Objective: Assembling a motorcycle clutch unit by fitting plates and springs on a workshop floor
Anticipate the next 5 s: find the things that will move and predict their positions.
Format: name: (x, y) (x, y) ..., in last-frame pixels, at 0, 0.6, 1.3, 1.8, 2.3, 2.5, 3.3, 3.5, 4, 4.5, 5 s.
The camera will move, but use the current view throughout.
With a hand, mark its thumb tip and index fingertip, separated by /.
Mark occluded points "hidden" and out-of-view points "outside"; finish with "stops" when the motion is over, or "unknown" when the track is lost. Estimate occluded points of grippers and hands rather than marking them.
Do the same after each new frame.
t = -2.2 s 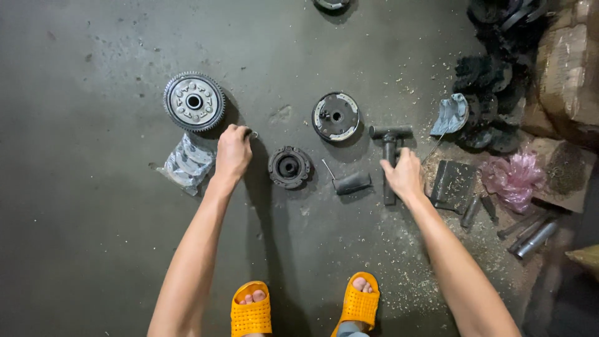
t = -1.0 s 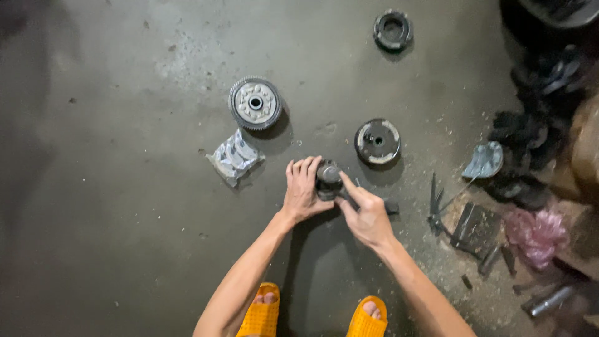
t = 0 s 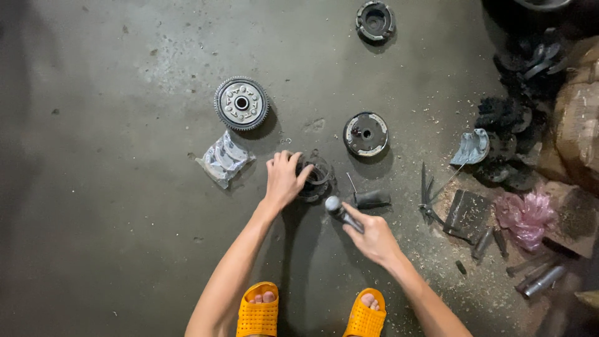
T-shaped metal hammer: (342, 213) (336, 220) (322, 182) (321, 174) (346, 203) (338, 213) (331, 181) (319, 180) (325, 178) (324, 180) (402, 176)
thin metal retaining ring: (315, 171) (283, 138) (283, 138) (283, 138) (283, 138) (283, 138) hidden hidden hidden hidden hidden
black ring plate with tabs: hidden hidden hidden hidden (315, 177) (317, 173) (282, 140) stops
worn clutch shoe assembly: (313, 179) (309, 182) (309, 182) (312, 178) (314, 180) (313, 184) (308, 182) (308, 178) (309, 179) (314, 178) (312, 164)
left hand: (312, 167)/(300, 154) (274, 153)/(274, 147) (315, 200)/(302, 155) (319, 197)/(305, 151) (316, 170)/(307, 151) (322, 168)/(316, 158) (317, 201)/(297, 160) (319, 198)/(296, 155) (316, 200)/(299, 156) (325, 201)/(305, 156) (317, 186)/(305, 136)
right hand: (348, 232)/(343, 206) (344, 237)/(338, 213) (327, 199)/(329, 175) (330, 193)/(328, 168) (348, 223)/(349, 201) (342, 231)/(342, 210) (336, 205)/(340, 181) (324, 200)/(325, 175) (328, 197)/(330, 172) (330, 200)/(330, 176) (389, 183)/(405, 173)

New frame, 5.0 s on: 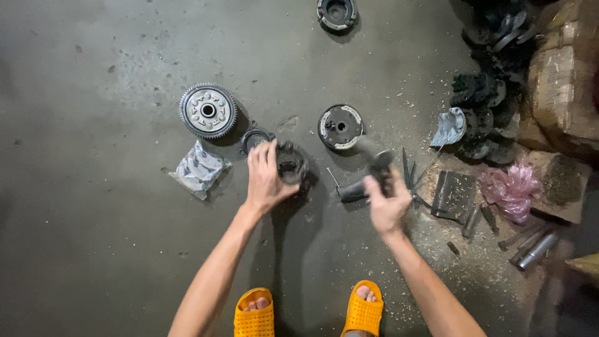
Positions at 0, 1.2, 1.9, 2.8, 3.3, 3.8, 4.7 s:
T-shaped metal hammer: (378, 167) (393, 153) stops
worn clutch shoe assembly: (289, 165) (292, 102) stops
clear plastic parts bag: (199, 169) (199, 169) (199, 169) (208, 164) (207, 184) (223, 195) (224, 184)
long thin metal file: (405, 167) (405, 167) (405, 167) (405, 167) (420, 166) (435, 165) (389, 160)
left hand: (297, 187)/(277, 138) (294, 184)/(293, 177) (289, 182)/(291, 174) (218, 166)/(181, 145) (200, 174)/(193, 170) (213, 179)/(212, 176) (215, 181)/(209, 172)
right hand: (366, 176)/(381, 163) (306, 197)/(303, 195) (303, 196)/(301, 187) (312, 204)/(309, 195) (405, 160)/(407, 156) (431, 159)/(437, 156) (228, 180)/(233, 168)

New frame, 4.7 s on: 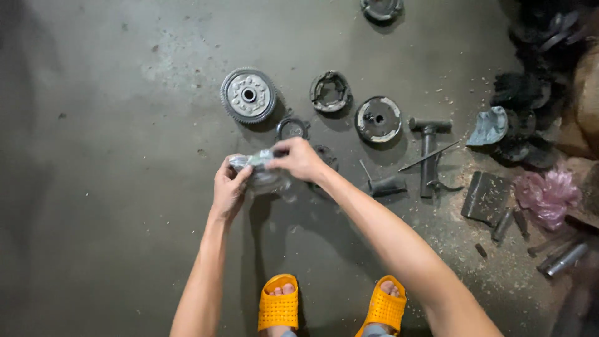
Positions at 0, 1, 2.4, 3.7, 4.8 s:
clear plastic parts bag: (259, 171) (259, 179) (258, 212) (274, 178) (256, 182)
left hand: (252, 168)/(246, 158) (254, 172)/(245, 175) (256, 194)/(249, 199) (269, 167)/(269, 163) (244, 179)/(252, 183)
right hand: (265, 167)/(269, 155) (272, 168)/(276, 172) (261, 169)/(263, 171) (287, 165)/(283, 141) (265, 173)/(264, 167)

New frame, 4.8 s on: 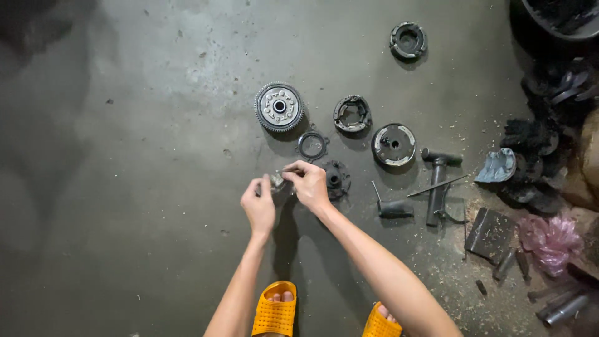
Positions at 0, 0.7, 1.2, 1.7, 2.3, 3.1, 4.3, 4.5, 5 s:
clear plastic parts bag: (275, 183) (275, 188) (259, 189) (272, 182) (274, 190) (207, 156) stops
new silver clutch shoe: hidden hidden hidden hidden hidden (239, 198) (362, 196) (356, 190) (346, 192)
left hand: (265, 179)/(272, 184) (271, 182)/(273, 179) (243, 161)/(245, 165) (257, 180)/(252, 182) (260, 194)/(264, 190) (214, 178)/(183, 160) (335, 184)/(337, 172) (338, 179)/(339, 167) (337, 173)/(343, 164)
right hand: (284, 177)/(284, 171) (281, 184)/(282, 179) (268, 200)/(272, 203) (284, 185)/(295, 182) (284, 185)/(282, 179) (301, 177)/(303, 175) (356, 206)/(357, 187) (350, 197)/(352, 178) (344, 199)/(340, 181)

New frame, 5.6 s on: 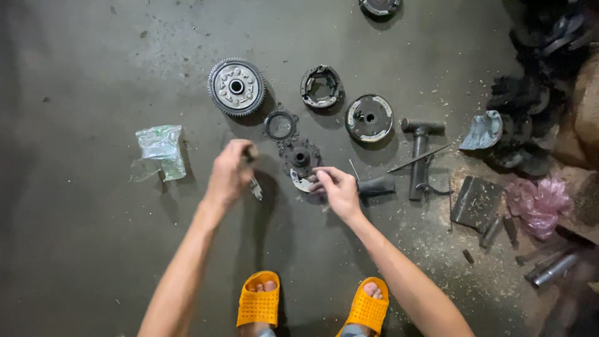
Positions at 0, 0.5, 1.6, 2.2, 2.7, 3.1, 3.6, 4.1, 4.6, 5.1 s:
new silver clutch shoe: (300, 182) (310, 133) stops
new silver clutch shoe: (249, 153) (334, 156) (302, 177) (303, 191) (320, 152) (308, 168) (310, 192) (318, 187) (326, 183) (334, 178)
new silver clutch shoe: (256, 187) (256, 187) (249, 180) (282, 188) (275, 185) (270, 183) (264, 180) stops
left hand: (253, 169)/(253, 146) (308, 167)/(298, 149) (263, 193)/(239, 188) (291, 185)/(293, 173) (293, 167)/(292, 161) (293, 175)/(293, 159) (305, 177)/(290, 169) (305, 175)/(302, 164) (303, 172)/(304, 158) (301, 165)/(306, 151)
right hand: (321, 173)/(314, 170) (333, 162)/(331, 146) (297, 189)/(305, 167) (292, 162)/(284, 177) (316, 160)/(315, 142) (308, 179)/(308, 160) (311, 174)/(312, 162) (312, 186)/(309, 178) (313, 182)/(310, 168) (332, 89)/(335, 64)

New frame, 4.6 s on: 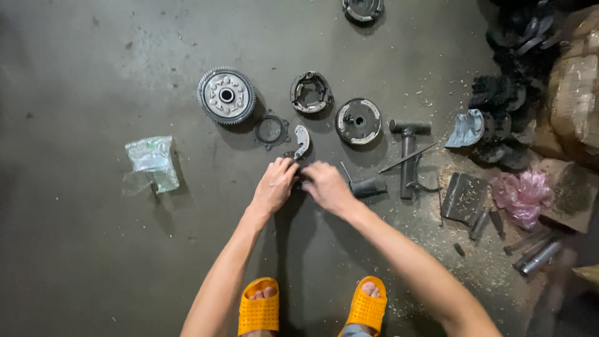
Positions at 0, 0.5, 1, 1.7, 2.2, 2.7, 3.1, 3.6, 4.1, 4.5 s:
worn clutch shoe assembly: (310, 93) (310, 98) (300, 114) (266, 177) (226, 161) (214, 166) (219, 162) (225, 163) (241, 169) (228, 174)
left hand: (297, 180)/(297, 166) (294, 173)/(299, 159) (292, 166)/(279, 147) (250, 183)/(253, 169) (222, 161)/(215, 167) (211, 174)/(214, 173) (221, 169)/(223, 169) (225, 171)/(224, 168) (238, 173)/(239, 171) (233, 179)/(227, 171)
right hand: (307, 189)/(304, 175) (321, 97)/(323, 73) (308, 125)/(306, 105) (262, 167)/(255, 153) (232, 171)/(230, 154) (254, 153)/(251, 144) (243, 173)/(246, 162) (271, 165)/(272, 154) (250, 165)/(253, 162) (299, 147)/(297, 140)

